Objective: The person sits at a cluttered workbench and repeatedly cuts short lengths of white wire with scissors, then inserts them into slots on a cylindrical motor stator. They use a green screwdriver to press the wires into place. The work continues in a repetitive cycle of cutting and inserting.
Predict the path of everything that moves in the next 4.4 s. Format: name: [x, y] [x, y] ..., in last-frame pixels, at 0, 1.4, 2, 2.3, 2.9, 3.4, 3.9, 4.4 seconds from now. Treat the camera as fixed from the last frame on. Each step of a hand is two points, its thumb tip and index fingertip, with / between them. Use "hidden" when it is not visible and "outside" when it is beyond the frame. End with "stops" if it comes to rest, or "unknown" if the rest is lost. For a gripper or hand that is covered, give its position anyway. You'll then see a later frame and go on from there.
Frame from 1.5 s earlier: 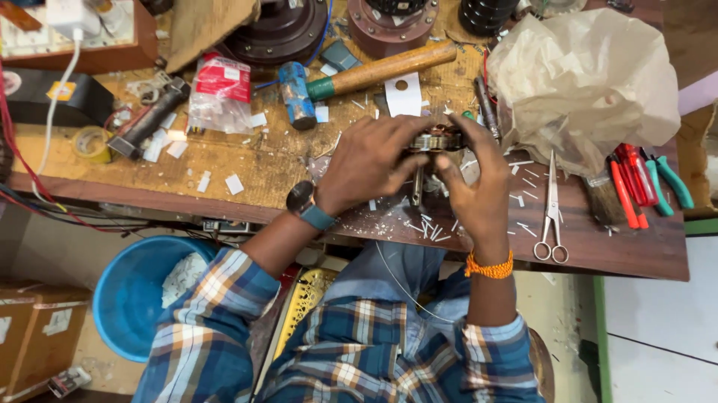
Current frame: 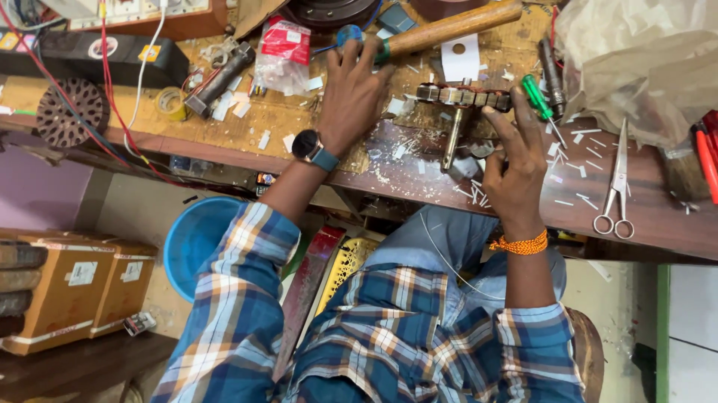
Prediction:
steel scissors: [619, 182] [619, 182] [619, 182] [619, 182] [613, 216] [487, 276] [481, 266] [582, 245]
small white insulation paper piece: hidden [415, 163] [468, 206] [467, 215] [477, 210] [489, 225] [482, 220] [478, 246]
left hand: [394, 80]/[392, 63] [407, 160]/[402, 167] [465, 213]/[462, 201] [464, 216]/[467, 207] [473, 206]/[479, 204] [488, 217]/[487, 220] [483, 212]/[482, 216] [475, 250]/[490, 211]
right hand: [503, 152]/[487, 107] [424, 173]/[427, 165] [466, 203]/[477, 204] [474, 222]/[485, 223] [594, 272]/[641, 239] [458, 322]/[454, 288] [460, 317]/[455, 290] [499, 266]/[506, 242]

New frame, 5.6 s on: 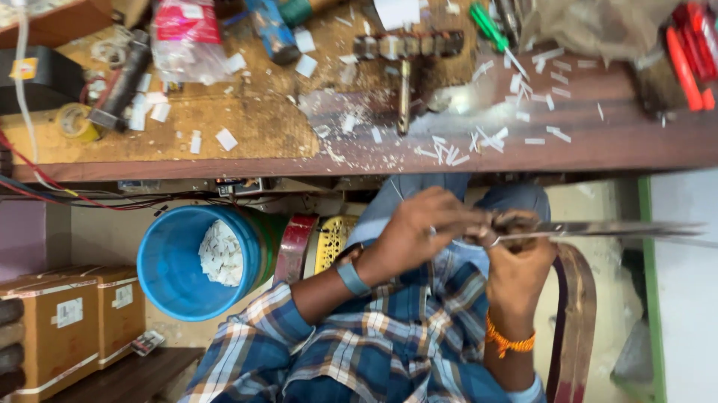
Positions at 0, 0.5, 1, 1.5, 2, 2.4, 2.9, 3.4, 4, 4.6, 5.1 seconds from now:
steel scissors: [572, 229] [458, 237] [449, 235] [450, 222] [537, 183] [442, 224] [440, 225] [582, 119] [564, 96] stops
small white insulation paper piece: [476, 227] [449, 190] [437, 180] [436, 174] [449, 164] [446, 166] [435, 175] [414, 159] [442, 187] [452, 189] [437, 179]
left hand: [472, 231]/[483, 220] [444, 182]/[447, 179] [435, 171]/[436, 170] [434, 163]/[434, 164] [441, 160]/[442, 157] [435, 162]/[440, 161] [430, 168]/[431, 170] [406, 165]/[408, 151] [434, 187]/[435, 186] [444, 189]/[450, 187] [429, 179]/[432, 181]
right hand: [476, 227]/[495, 219] [441, 292]/[428, 247] [437, 300]/[424, 257] [442, 285]/[433, 265] [470, 239]/[465, 202] [416, 287]/[413, 245] [427, 288]/[421, 269] [585, 177]/[623, 153] [449, 191]/[453, 178] [455, 193]/[467, 186] [441, 179]/[453, 171]

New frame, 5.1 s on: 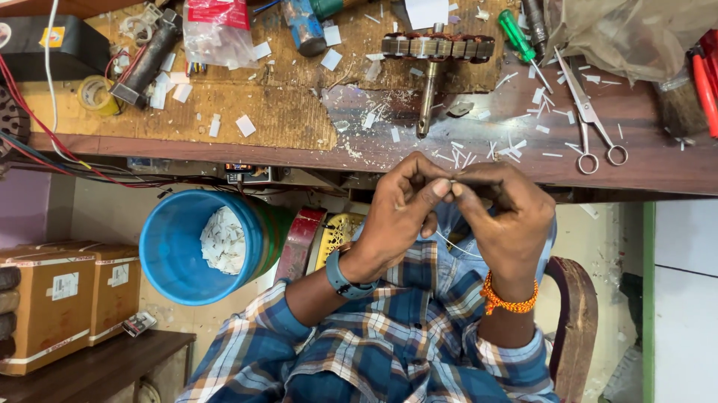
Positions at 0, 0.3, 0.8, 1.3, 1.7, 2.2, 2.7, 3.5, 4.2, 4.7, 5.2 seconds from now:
small white insulation paper piece: [452, 184] [460, 191] [470, 197] [463, 185] [489, 198] [476, 183] [469, 192] [476, 189] [456, 184] [460, 192] [480, 74]
left hand: [444, 182]/[446, 185] [453, 194]/[445, 191] [464, 198]/[469, 193] [443, 191]/[445, 184] [471, 203]/[472, 191] [452, 192]/[466, 179] [448, 199]/[459, 189] [462, 191]/[458, 190] [444, 184]/[447, 174] [436, 208]/[443, 193] [427, 102]/[444, 40]
right hand: [456, 184]/[469, 176] [466, 189]/[475, 182] [479, 187]/[489, 188] [473, 178]/[474, 176] [482, 202]/[497, 190] [477, 184]/[493, 181] [473, 198]/[485, 191] [483, 191]/[492, 179] [457, 186]/[470, 177] [459, 203]/[464, 201] [492, 72]/[499, 69]

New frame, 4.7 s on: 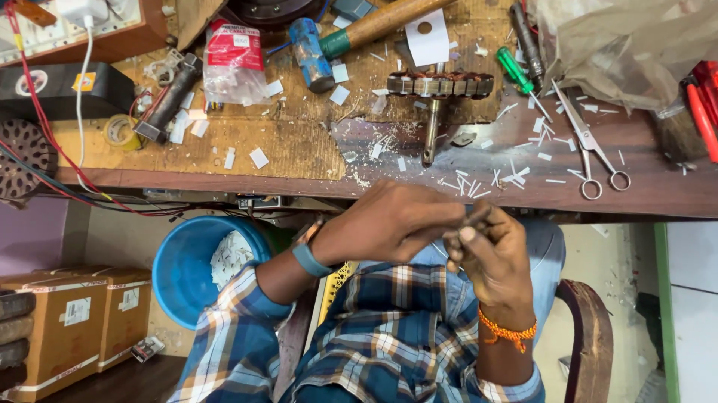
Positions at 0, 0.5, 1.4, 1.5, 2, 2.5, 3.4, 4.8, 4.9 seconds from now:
motor stator with steel shaft: [440, 85] [448, 85] [455, 94] [456, 94] [458, 91] [442, 88] [438, 97] [439, 97] [438, 91]
small white insulation paper piece: [467, 218] [481, 107] [466, 106] [470, 104] [472, 97] [453, 99] [450, 108] [440, 104] [446, 104]
left hand: [444, 235]/[450, 221] [432, 134]/[446, 78] [455, 112]/[464, 77] [460, 113]/[466, 75] [462, 108]/[473, 64] [450, 110]/[436, 57] [451, 117]/[429, 84] [446, 118]/[444, 84] [433, 110]/[425, 63]
right hand: [466, 228]/[471, 226] [493, 105]/[500, 103] [479, 110]/[480, 110] [478, 112]/[481, 112] [481, 103]/[476, 97] [454, 111]/[469, 61] [453, 104]/[456, 71] [476, 106]/[465, 71] [469, 105]/[469, 73]

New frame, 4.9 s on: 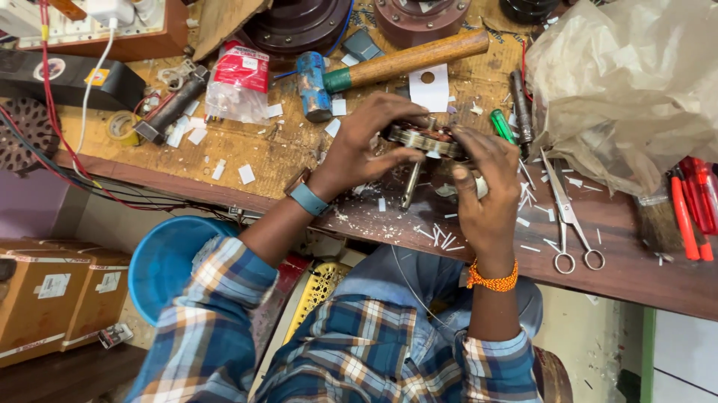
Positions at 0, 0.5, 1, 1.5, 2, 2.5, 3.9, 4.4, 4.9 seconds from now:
motor stator with steel shaft: [426, 141] [427, 146] [431, 148] [430, 141] [440, 137] [438, 132] stops
small white insulation paper piece: [339, 106] [339, 106] [339, 106] [339, 106] [339, 106] [339, 106] [341, 108] [337, 119] [335, 130]
left hand: [420, 158]/[420, 113] [437, 161]/[436, 125] [438, 158]/[431, 132] [424, 162]/[436, 119] [426, 145]/[442, 116] [309, 115]/[308, 91] [336, 109]/[343, 96] [352, 124]/[338, 120] [339, 114]/[339, 126]
right hand: [453, 160]/[458, 129] [458, 156]/[460, 128] [466, 163]/[464, 133] [453, 167]/[477, 126] [463, 175]/[455, 144] [476, 182]/[467, 148] [466, 176]/[459, 151] [456, 177]/[463, 150] [485, 192]/[463, 150]

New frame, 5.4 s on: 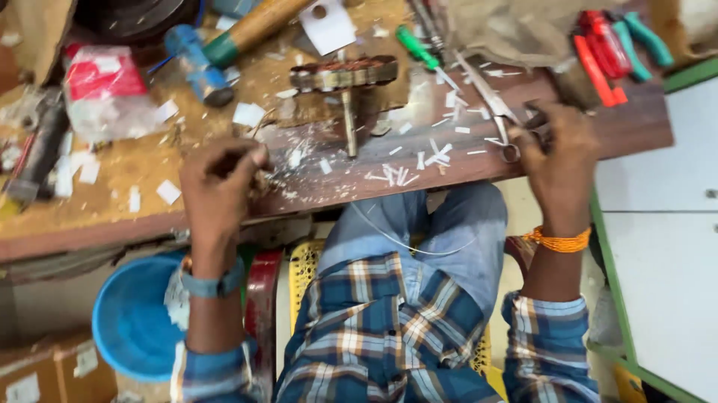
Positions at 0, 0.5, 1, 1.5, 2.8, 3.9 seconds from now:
steel scissors: [497, 109] [526, 138] [425, 252] [427, 244] [489, 184] [483, 212]
small white insulation paper piece: [263, 159] [382, 197] [424, 209] [415, 214] [400, 232] [419, 234]
left hand: [264, 154]/[260, 150] [375, 191]/[377, 189] [419, 202]/[421, 200] [411, 205]/[411, 204] [399, 232]/[401, 188] [407, 243]/[416, 231]
right hand: [516, 135]/[536, 112] [545, 195]/[569, 150] [419, 305]/[401, 265] [411, 290]/[395, 265] [424, 227]/[424, 206] [410, 227]/[427, 215]

